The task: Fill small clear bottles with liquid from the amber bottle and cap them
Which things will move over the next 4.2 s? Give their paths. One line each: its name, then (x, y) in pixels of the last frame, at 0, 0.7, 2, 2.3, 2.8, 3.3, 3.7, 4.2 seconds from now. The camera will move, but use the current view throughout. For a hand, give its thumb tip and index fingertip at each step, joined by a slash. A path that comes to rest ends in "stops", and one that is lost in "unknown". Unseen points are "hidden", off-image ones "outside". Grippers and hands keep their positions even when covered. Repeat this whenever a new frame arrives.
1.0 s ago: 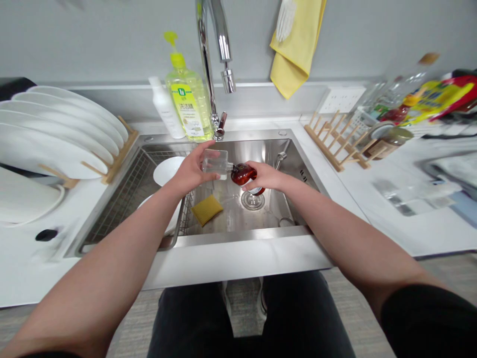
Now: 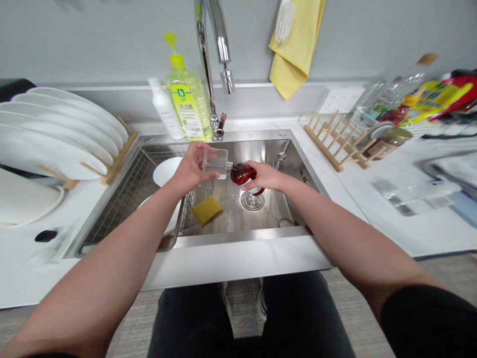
left hand: (221, 178)/(207, 150) (220, 177)/(209, 149) (221, 175)/(214, 146) (220, 174)/(213, 143) (220, 175)/(214, 143) (220, 174)/(213, 140) (221, 172)/(213, 138) (221, 173)/(211, 136)

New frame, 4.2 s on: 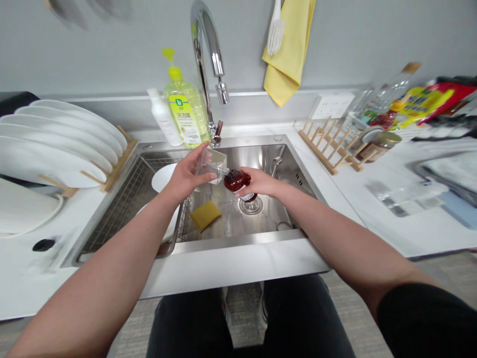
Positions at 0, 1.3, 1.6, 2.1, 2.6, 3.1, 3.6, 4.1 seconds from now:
small clear square bottle: (213, 165) (210, 165) (212, 162) (216, 155) (218, 150) (221, 142) (225, 137) (227, 137)
left hand: (218, 178)/(208, 143) (218, 176)/(207, 139) (219, 174)/(207, 138) (224, 168)/(213, 129) (227, 161)/(218, 120) (230, 155)/(224, 114) (232, 153)/(229, 109) (234, 151)/(232, 108)
right hand: (236, 197)/(234, 180) (232, 200)/(229, 179) (233, 199)/(229, 178) (233, 196)/(229, 173) (233, 193)/(229, 169) (232, 190)/(230, 165) stops

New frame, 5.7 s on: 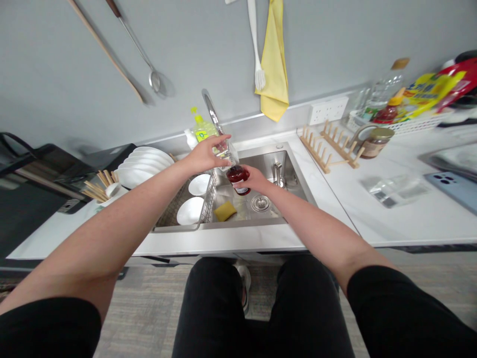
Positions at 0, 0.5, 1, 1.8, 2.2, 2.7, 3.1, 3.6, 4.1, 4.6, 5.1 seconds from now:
amber bottle: (238, 179) (239, 178) (239, 178) (239, 180) (238, 183) (244, 185) (285, 197) (347, 205) (339, 200) stops
small clear square bottle: (227, 155) (228, 154) (228, 154) (224, 158) (213, 177) (205, 205) (211, 209) (211, 209) (207, 212) (222, 302) (244, 316)
left hand: (230, 164)/(231, 137) (231, 164)/(232, 136) (231, 164)/(233, 136) (228, 166)/(226, 142) (219, 183)/(208, 166) (211, 214)/(200, 196) (215, 218)/(207, 201) (214, 218)/(208, 201) (210, 224)/(204, 206) (223, 338)/(219, 281) (121, 237)/(117, 241)
right hand: (233, 187)/(233, 170) (233, 187)/(233, 170) (233, 187)/(232, 170) (233, 189)/(232, 172) (234, 193)/(232, 176) (239, 194)/(243, 175) (275, 204)/(286, 182) (332, 205)/(349, 188) (351, 233)/(375, 216) (215, 334)/(227, 276) (238, 346)/(253, 292)

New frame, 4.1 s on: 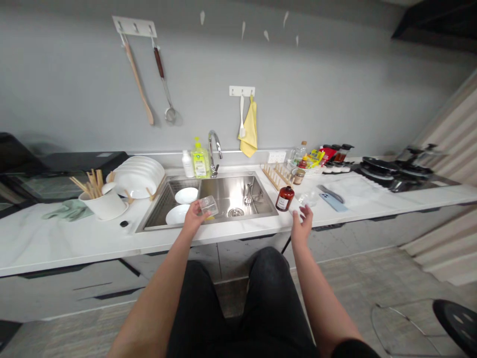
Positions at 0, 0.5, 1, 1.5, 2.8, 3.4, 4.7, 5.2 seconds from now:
small clear square bottle: (208, 207) (229, 252) (242, 260) (243, 261) (237, 285) (236, 276) (232, 272) (87, 245)
white pump cap: (124, 232) (124, 232) (115, 234) (120, 230) (229, 287) (234, 277) (227, 270) (81, 239)
left hand: (213, 213)/(204, 204) (232, 270)/(224, 244) (125, 226)/(116, 232) (132, 226)/(125, 229) (236, 300)/(248, 265) (227, 281)/(230, 250) (229, 298)/(226, 262) (111, 240)/(87, 239)
right hand: (291, 212)/(300, 206) (226, 269)/(229, 242) (240, 276)/(244, 250) (243, 278)/(247, 250) (234, 311)/(237, 270) (234, 303)/(240, 264) (230, 294)/(234, 258) (244, 237)/(246, 226)

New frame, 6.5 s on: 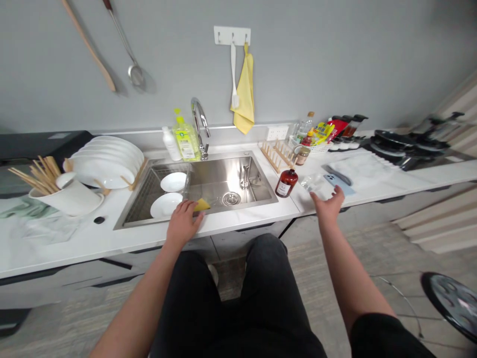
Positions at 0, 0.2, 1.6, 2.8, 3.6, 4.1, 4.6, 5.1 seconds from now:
small clear square bottle: (312, 185) (313, 183) (240, 332) (239, 335) (236, 332) (234, 332) (234, 326) (234, 325)
white pump cap: hidden (322, 179) (233, 322) (234, 327) (232, 319) (227, 327) (214, 327) (200, 327)
left hand: (203, 214)/(199, 205) (201, 211)/(197, 205) (231, 353)/(227, 289) (235, 351)/(221, 283) (227, 349)/(218, 288) (241, 346)/(224, 294) (221, 351)/(206, 291) (211, 354)/(197, 299)

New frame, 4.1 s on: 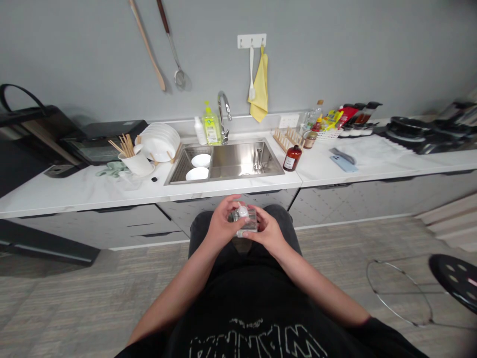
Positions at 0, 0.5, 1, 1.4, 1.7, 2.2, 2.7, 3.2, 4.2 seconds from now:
small clear square bottle: (247, 222) (246, 221) (246, 221) (247, 221) (247, 220) (246, 219) (243, 216) (243, 207) (245, 196)
white pump cap: (243, 211) (236, 201) (230, 199) (233, 201) (231, 200) (229, 198) (220, 194) (172, 188) (140, 187)
left hand: (251, 218)/(241, 198) (241, 206)/(233, 189) (236, 207)/(228, 191) (237, 208)/(228, 191) (235, 206)/(223, 189) (236, 208)/(226, 195) (226, 204)/(220, 197) (177, 194)/(169, 194) (146, 187)/(137, 189)
right hand: (241, 236)/(247, 207) (242, 235)/(248, 207) (242, 234)/(247, 207) (241, 233)/(248, 206) (241, 232)/(247, 205) (240, 231)/(246, 205) (237, 226)/(244, 204) (239, 216)/(245, 199) (241, 202)/(248, 189)

